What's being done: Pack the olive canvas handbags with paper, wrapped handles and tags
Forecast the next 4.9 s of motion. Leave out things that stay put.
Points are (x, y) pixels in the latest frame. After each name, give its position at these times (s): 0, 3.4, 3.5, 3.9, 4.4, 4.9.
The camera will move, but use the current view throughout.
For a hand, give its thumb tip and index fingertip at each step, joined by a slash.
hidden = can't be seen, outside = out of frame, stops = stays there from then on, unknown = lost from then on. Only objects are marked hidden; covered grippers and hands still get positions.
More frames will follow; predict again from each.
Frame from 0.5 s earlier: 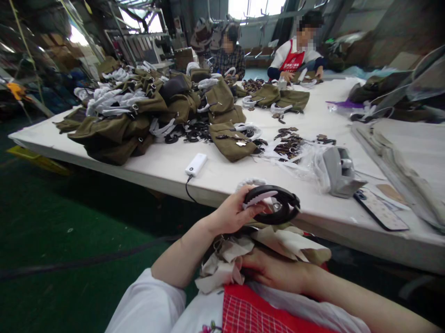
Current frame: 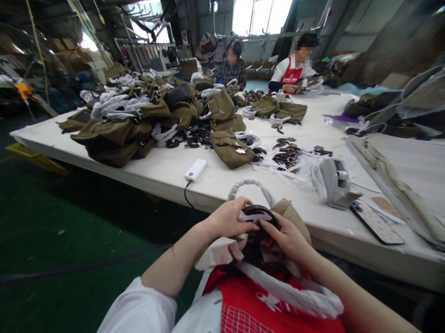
olive canvas handbag with white-wrapped handles: (259, 248) (249, 236) (246, 240) (252, 239) (260, 243) (278, 248)
crumpled beige stuffing paper: (284, 231) (283, 221) (281, 226) (275, 223) (288, 230) (295, 244)
left hand: (257, 228)/(253, 207) (248, 232)/(245, 234) (235, 211)/(239, 211) (213, 237)/(221, 216) (230, 231)/(229, 221) (247, 235)/(253, 233)
right hand: (261, 220)/(259, 214) (248, 236)/(246, 236) (253, 246)/(249, 243) (247, 237)/(244, 229) (234, 246)/(233, 237) (341, 244)/(326, 228)

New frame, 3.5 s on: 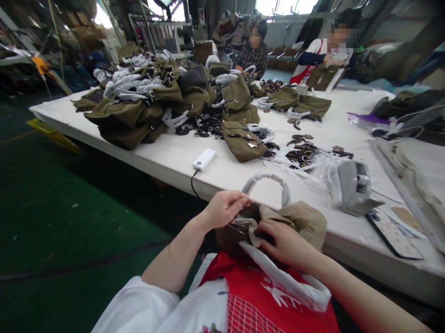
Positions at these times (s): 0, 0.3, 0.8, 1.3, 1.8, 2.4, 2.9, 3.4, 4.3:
olive canvas handbag with white-wrapped handles: (254, 233) (260, 233) (269, 237) (281, 246) (271, 243) (256, 227) (251, 229) (247, 225) (249, 207)
crumpled beige stuffing paper: (292, 224) (285, 220) (299, 228) (306, 243) (285, 234) (272, 211) (269, 222) (261, 211) (257, 206)
left hand: (245, 203)/(249, 204) (221, 226)/(228, 207) (236, 222)/(236, 212) (256, 229)/(263, 228) (257, 259)/(272, 257) (250, 220)/(240, 216) (251, 226)/(238, 220) (236, 224)/(235, 213) (244, 210)/(235, 211)
right hand: (259, 240)/(255, 236) (254, 231)/(250, 222) (240, 238)/(238, 228) (356, 250)/(341, 232) (287, 260)/(272, 237) (303, 215)/(286, 205) (287, 250)/(272, 232) (287, 234)/(276, 216) (295, 229)/(295, 231)

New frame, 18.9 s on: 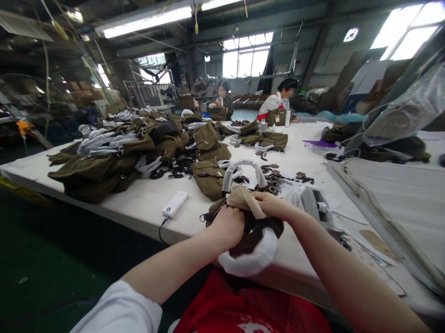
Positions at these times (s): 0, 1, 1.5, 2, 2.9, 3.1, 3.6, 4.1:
olive canvas handbag with white-wrapped handles: (245, 231) (243, 226) (244, 228) (251, 229) (253, 231) (252, 232) (250, 236) (265, 244)
left hand: (247, 222)/(249, 217) (229, 214)/(232, 218) (228, 220)/(224, 221) (284, 208)/(278, 209) (293, 220)/(289, 220) (294, 219)/(290, 218) (294, 225)/(285, 229) (273, 225)/(268, 223)

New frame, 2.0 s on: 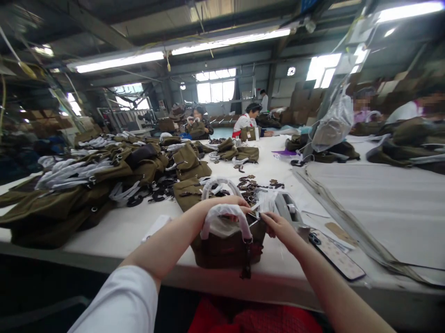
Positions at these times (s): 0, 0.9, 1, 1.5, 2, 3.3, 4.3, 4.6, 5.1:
olive canvas handbag with white-wrapped handles: (229, 240) (231, 242) (230, 243) (229, 247) (241, 252) (243, 235) (234, 242) (238, 244) (246, 251)
left hand: (253, 214)/(250, 217) (263, 224)/(260, 225) (264, 223)/(260, 222) (263, 228)/(257, 234) (246, 232)/(242, 231) (209, 214)/(206, 220) (223, 211)/(224, 214) (223, 215)/(218, 206) (243, 270)/(228, 264)
right hand: (261, 214)/(259, 219) (265, 221)/(262, 223) (266, 222)/(262, 223) (266, 225)/(262, 225) unknown

